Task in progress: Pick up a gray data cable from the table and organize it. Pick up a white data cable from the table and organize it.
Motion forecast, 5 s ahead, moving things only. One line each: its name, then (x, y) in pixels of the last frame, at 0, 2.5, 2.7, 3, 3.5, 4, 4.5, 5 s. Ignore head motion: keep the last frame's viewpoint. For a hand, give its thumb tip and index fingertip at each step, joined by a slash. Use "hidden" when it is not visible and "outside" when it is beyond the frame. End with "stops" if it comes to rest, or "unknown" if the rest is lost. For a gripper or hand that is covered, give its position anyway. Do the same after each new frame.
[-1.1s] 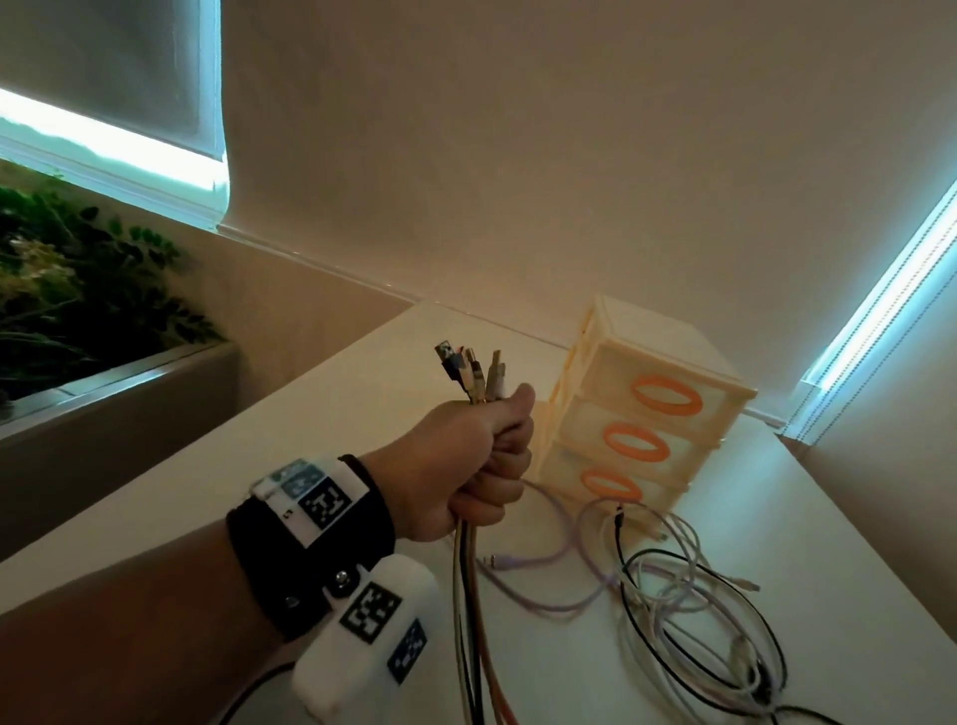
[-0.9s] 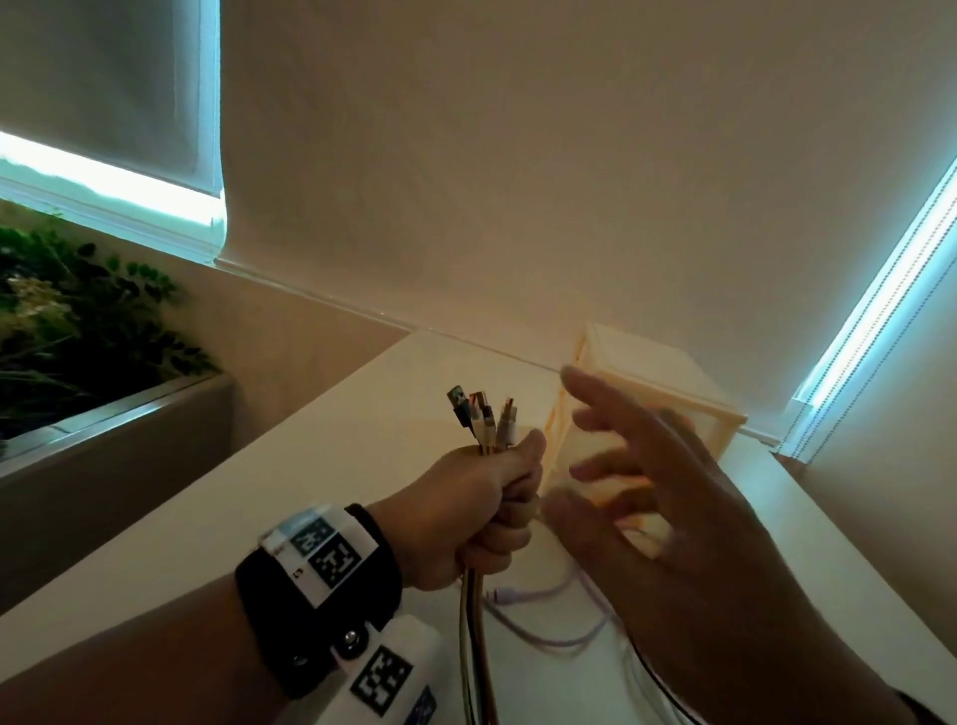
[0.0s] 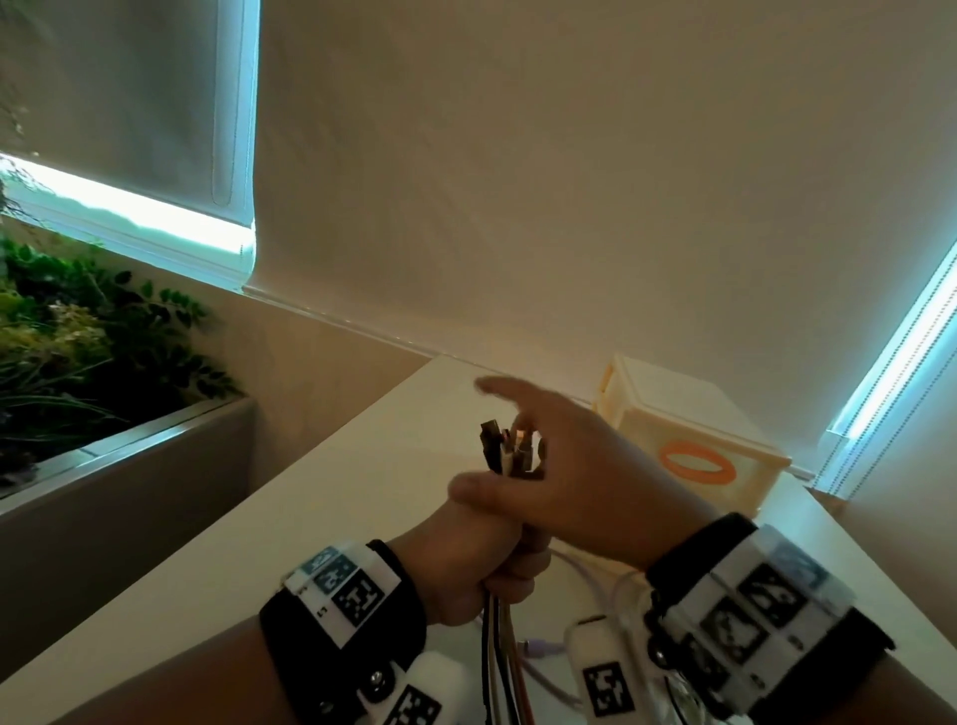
bundle of black, orange and gray cables: (498, 605) hidden hidden hidden hidden (421, 589) (422, 599) (437, 599)
white data cable: (740, 716) (740, 716) (740, 716) (740, 716) (740, 716) (740, 716) (729, 706) (785, 657)

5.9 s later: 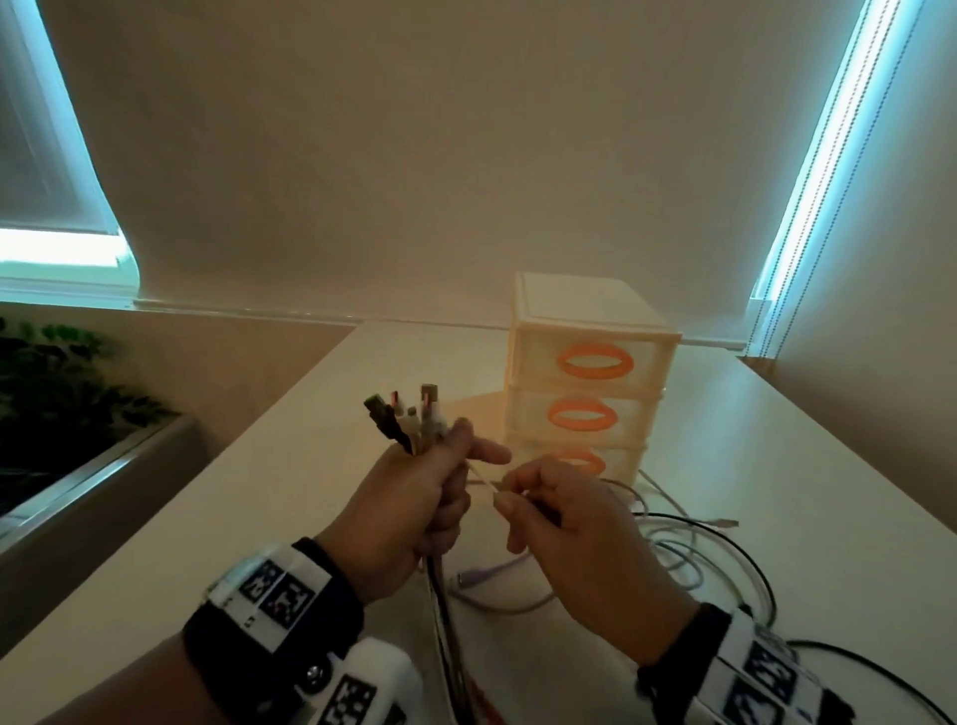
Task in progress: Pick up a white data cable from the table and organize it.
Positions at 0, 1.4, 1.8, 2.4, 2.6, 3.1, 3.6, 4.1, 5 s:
bundle of black, orange and gray cables: (432, 565) (436, 536) (409, 518) (385, 525) (396, 539) (444, 549) (395, 537) stops
white data cable: (490, 484) (502, 447) (484, 485) (475, 503) (495, 504) (471, 496) (484, 511) (505, 503) (496, 494)
left hand: (462, 421)/(499, 456) (469, 428)/(451, 502) (389, 382)/(406, 442) (376, 374)/(373, 417) (413, 387)/(398, 437) (451, 408)/(454, 469) (405, 388)/(398, 437) (412, 389)/(400, 441) (402, 390)/(393, 435)
right hand: (500, 497)/(503, 501) (485, 449)/(479, 453) (502, 511)/(511, 526) (525, 522)/(528, 555) (538, 497)/(555, 531) (481, 511)/(472, 521) (531, 519)/(530, 548) (566, 501)/(570, 524) (548, 486)/(564, 512)

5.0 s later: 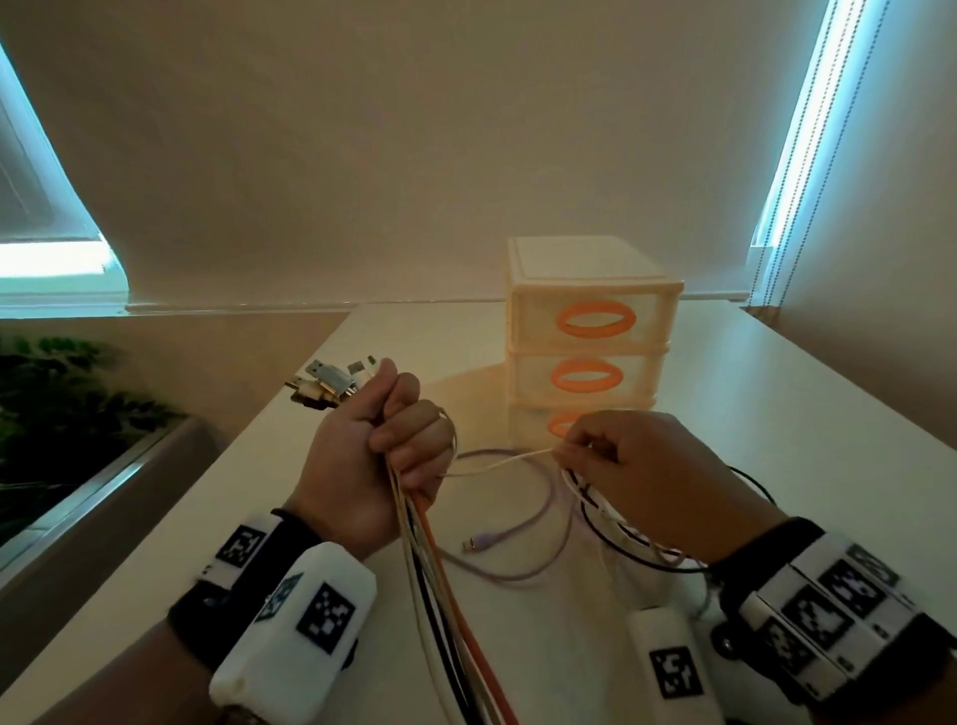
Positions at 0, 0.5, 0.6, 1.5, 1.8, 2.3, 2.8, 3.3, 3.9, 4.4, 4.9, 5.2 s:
bundle of black, orange and gray cables: (410, 516) (410, 523) (402, 518) (397, 507) (395, 508) (462, 542) (450, 524) (409, 502) (433, 543) (427, 551) hidden hidden
white data cable: (505, 462) (508, 495) (512, 470) (480, 499) (486, 504) (504, 515) (482, 479) (484, 483) (537, 447) (523, 458) hidden hidden
left hand: (399, 365)/(395, 411) (424, 370)/(411, 425) (420, 364)/(402, 421) (391, 361)/(387, 408) (395, 358)/(389, 411) (506, 432)/(488, 494) (440, 388)/(455, 440) (400, 363)/(401, 407) (482, 409)/(459, 469) (459, 387)/(440, 454) unknown
right hand: (556, 448)/(575, 473) (559, 469)/(560, 483) (566, 456)/(567, 474) (534, 497)/(529, 518) (547, 500)/(549, 529) (537, 429)/(543, 452) (506, 504)/(500, 521) (528, 488)/(521, 503) (580, 410)/(594, 442) (574, 401)/(578, 427) unknown

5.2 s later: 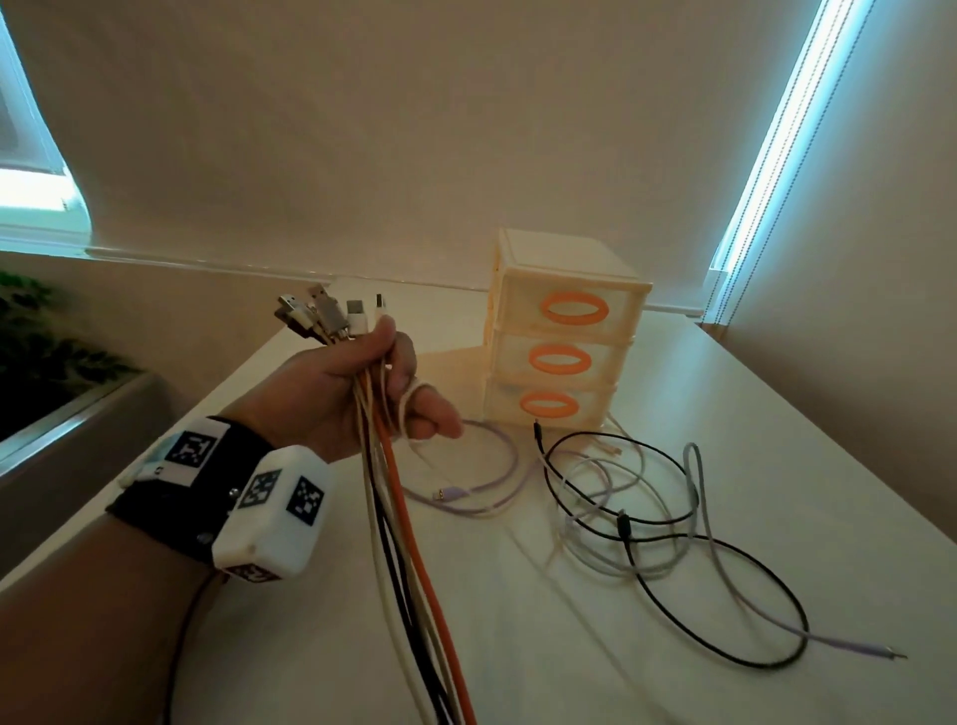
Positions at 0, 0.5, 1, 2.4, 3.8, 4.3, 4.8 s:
bundle of black, orange and gray cables: hidden hidden (425, 478) hidden hidden (448, 503) (449, 500)
white data cable: hidden hidden (470, 446) hidden hidden (472, 478) (464, 483)

